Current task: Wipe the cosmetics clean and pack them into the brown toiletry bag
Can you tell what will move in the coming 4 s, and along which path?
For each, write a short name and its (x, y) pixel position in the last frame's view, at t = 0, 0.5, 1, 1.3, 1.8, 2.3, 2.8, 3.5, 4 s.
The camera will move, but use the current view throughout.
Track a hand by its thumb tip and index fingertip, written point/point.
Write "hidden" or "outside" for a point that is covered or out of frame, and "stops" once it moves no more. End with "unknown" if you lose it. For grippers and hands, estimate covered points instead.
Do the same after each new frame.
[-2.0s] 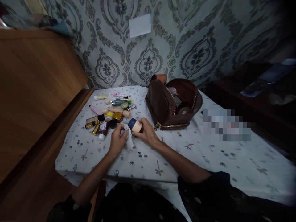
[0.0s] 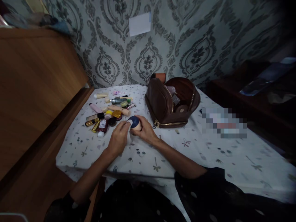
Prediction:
white wipe: (129, 124) (132, 123) (129, 125) (131, 126) (125, 130) (129, 137) (130, 137) (125, 130) (123, 126)
left hand: (127, 128)/(133, 123) (127, 127)/(133, 126) (126, 126)/(131, 124) (127, 130)/(134, 128) (126, 127)/(128, 126) (132, 130)/(133, 124) (131, 130)/(129, 129) (127, 129)/(128, 126) (127, 128)/(127, 127)
right hand: (131, 129)/(133, 116) (131, 129)/(132, 119) (132, 130)/(132, 120) (134, 128)/(132, 118) (136, 134)/(132, 121) (134, 129)/(135, 116) (131, 128)/(135, 116) (130, 131)/(133, 120) (131, 127)/(136, 116)

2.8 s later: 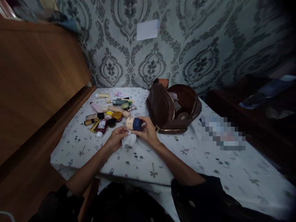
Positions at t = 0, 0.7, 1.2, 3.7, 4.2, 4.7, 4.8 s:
cream jar with blue lid: (134, 124) (135, 129) (134, 125) hidden (168, 88) stops
white wipe: (129, 139) (125, 132) (123, 128) (128, 126) stops
round pink jar: hidden hidden hidden (177, 89) (176, 92) (175, 95) (171, 99)
left hand: (131, 133)/(128, 131) (126, 131)/(128, 128) (127, 130)/(126, 129) (131, 127)/(127, 124) (131, 126)/(128, 124) unknown
right hand: (131, 131)/(136, 119) (130, 134)/(133, 122) (131, 130)/(137, 119) (172, 86)/(176, 82) (167, 97)/(170, 93) (169, 91)/(174, 87) (167, 95)/(172, 88)

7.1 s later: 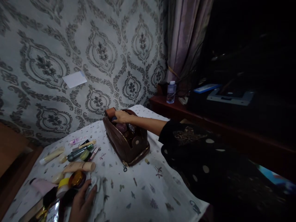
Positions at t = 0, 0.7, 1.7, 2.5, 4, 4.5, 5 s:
white wipe: (95, 184) hidden (70, 209) (81, 203) (79, 211) (81, 206) (82, 203)
right hand: (113, 124)/(116, 118) (119, 125)/(120, 120) (91, 170)/(85, 167) (78, 190)/(78, 176) (90, 203)/(81, 192) (142, 152)/(135, 151) (141, 149)/(133, 148)

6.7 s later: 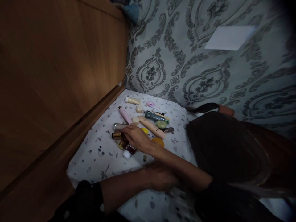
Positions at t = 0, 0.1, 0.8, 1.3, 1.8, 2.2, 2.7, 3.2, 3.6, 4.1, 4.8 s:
white wipe: hidden hidden hidden (169, 165) (177, 170) (196, 177) (168, 158) (168, 171) (194, 181) (165, 160) (204, 185)
foundation bottle with black cap: (121, 127) (119, 127) (159, 138) (167, 164) (174, 167) (183, 171) (173, 167) (174, 168) (179, 171) (175, 167) (175, 167)
left hand: (176, 179)/(182, 180) (176, 181)/(181, 179) (172, 168)/(180, 170) (173, 166)/(175, 163) (174, 170)/(180, 166) (187, 180)/(195, 178) (169, 165)/(170, 159) (170, 168)/(172, 163) (187, 186)/(198, 180) (162, 162)/(168, 156) (193, 193)/(209, 187)
right hand: (125, 133)/(121, 134) (125, 128)/(122, 129) (162, 146)/(157, 137) (172, 175)/(172, 160) (185, 181)/(184, 172) (187, 182)/(192, 160) (189, 184)/(187, 170) (201, 189)/(185, 172) (194, 190)/(186, 173) (193, 188)/(186, 174) (193, 190)/(186, 169)

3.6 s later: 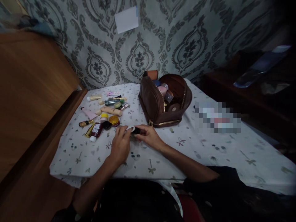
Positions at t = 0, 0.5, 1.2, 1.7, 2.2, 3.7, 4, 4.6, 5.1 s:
white wipe: (131, 129) (117, 128) (136, 128) (118, 127) (126, 128) (117, 128) (120, 131) (121, 127) (129, 131)
left hand: (127, 135)/(134, 128) (115, 130)/(119, 124) (131, 136)/(138, 128) (117, 129)/(122, 125) (125, 133)/(130, 125) (120, 132)/(121, 131) (122, 133)/(124, 131) (118, 133)/(127, 126) (126, 140)/(132, 134)

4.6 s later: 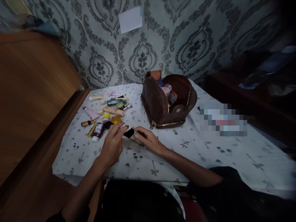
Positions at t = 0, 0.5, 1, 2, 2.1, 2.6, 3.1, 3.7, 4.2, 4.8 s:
white wipe: (124, 128) (133, 132) (118, 135) (134, 132) (134, 132) (133, 136) (142, 133) (138, 133) (140, 135) (143, 136)
foundation bottle with black cap: (132, 135) (136, 137) (131, 135) (142, 128) (143, 126) (140, 128) (153, 130) (176, 93) (185, 91) hidden
left hand: (121, 134)/(130, 127) (130, 141)/(135, 136) (121, 131)/(124, 130) (135, 135)/(139, 137) (135, 136)/(138, 136) (144, 140)/(142, 132) (146, 138)/(146, 135) (142, 134)/(141, 131) (142, 137)/(144, 135) (145, 139)/(145, 135)
right hand: (134, 134)/(132, 135) (135, 132)/(132, 133) (134, 137)/(132, 136) (139, 128)/(138, 125) (141, 126)/(139, 124) (138, 133)/(137, 126) (153, 136)/(149, 126) (179, 98)/(172, 93) (190, 88)/(187, 81) (184, 94)/(180, 95)

